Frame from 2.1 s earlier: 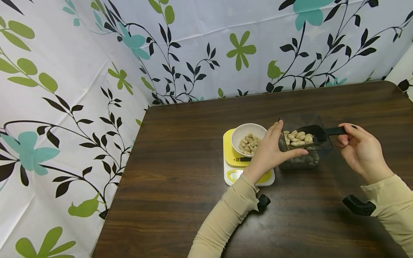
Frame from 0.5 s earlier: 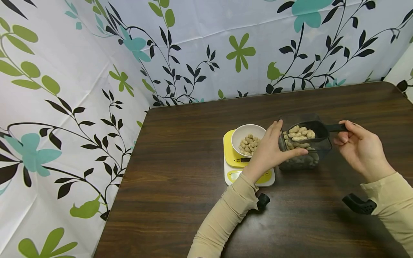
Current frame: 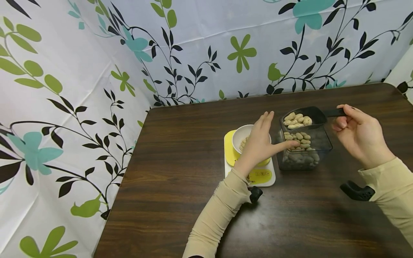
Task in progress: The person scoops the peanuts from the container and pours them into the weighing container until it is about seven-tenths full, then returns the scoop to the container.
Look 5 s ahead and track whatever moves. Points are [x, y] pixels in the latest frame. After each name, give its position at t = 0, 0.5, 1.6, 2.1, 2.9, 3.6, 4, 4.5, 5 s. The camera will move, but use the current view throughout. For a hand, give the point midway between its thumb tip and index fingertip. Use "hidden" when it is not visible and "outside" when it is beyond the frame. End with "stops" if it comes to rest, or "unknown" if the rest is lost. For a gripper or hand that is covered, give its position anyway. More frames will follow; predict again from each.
black plastic scoop: [314, 115] [291, 110] [270, 122] [269, 126] [275, 122] [275, 120] [301, 108] [324, 114] [314, 123]
left hand: [280, 126] [253, 121] [241, 139] [242, 140] [241, 140] [244, 135] [263, 129] [285, 133] [289, 134]
right hand: [339, 108] [312, 102] [287, 111] [282, 114] [292, 109] [296, 105] [327, 94] [351, 97] [334, 110]

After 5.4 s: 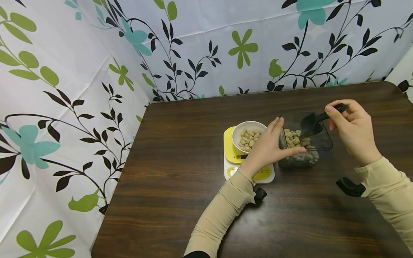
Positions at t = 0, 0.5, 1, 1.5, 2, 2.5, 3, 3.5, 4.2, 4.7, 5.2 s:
black plastic scoop: [315, 122] [313, 127] [312, 127] [313, 129] [311, 134] [310, 134] [309, 135] stops
right hand: [322, 109] [317, 113] [319, 113] [320, 117] [321, 120] [320, 121] [317, 123] [316, 121] [318, 120] stops

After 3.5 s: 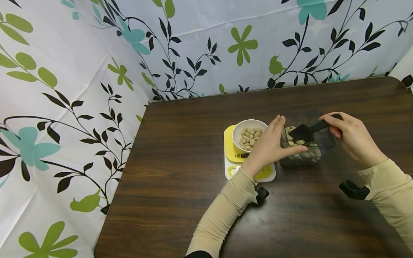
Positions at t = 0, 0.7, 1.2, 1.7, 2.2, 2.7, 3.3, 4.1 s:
black plastic scoop: [308, 131] [307, 131] [308, 131] [307, 133] [308, 132] [312, 131] [317, 130] [320, 130]
right hand: [317, 119] [319, 118] [320, 119] [320, 120] [322, 119] [330, 119] [338, 119] [343, 119]

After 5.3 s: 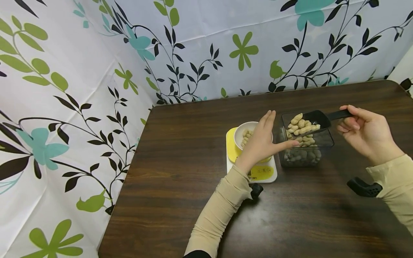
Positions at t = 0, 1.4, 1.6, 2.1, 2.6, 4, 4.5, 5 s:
black plastic scoop: [319, 119] [272, 116] [270, 118] [269, 121] [270, 123] [278, 113] [305, 103] [316, 115]
left hand: [281, 125] [242, 127] [244, 131] [248, 135] [248, 135] [247, 132] [267, 124] [288, 128]
right hand: [341, 107] [289, 103] [287, 105] [281, 108] [280, 109] [293, 98] [327, 85] [333, 98]

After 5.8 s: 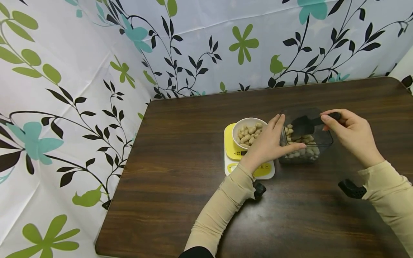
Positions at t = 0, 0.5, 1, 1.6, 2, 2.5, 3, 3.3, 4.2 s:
black plastic scoop: [308, 124] [305, 127] [303, 126] [308, 127] [311, 127] [307, 127] [311, 126] [313, 128] [313, 114]
right hand: [317, 118] [314, 122] [317, 115] [327, 115] [330, 118] [327, 118] [333, 120] [335, 123] [337, 110]

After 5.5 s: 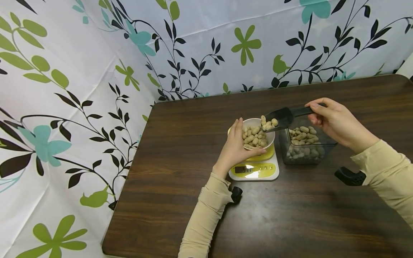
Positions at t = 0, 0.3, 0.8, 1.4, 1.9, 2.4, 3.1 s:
black plastic scoop: [285, 116] [284, 118] [285, 118] [284, 118] [288, 109] [316, 103] [309, 127]
right hand: [303, 106] [300, 104] [297, 102] [297, 102] [306, 93] [344, 91] [329, 110]

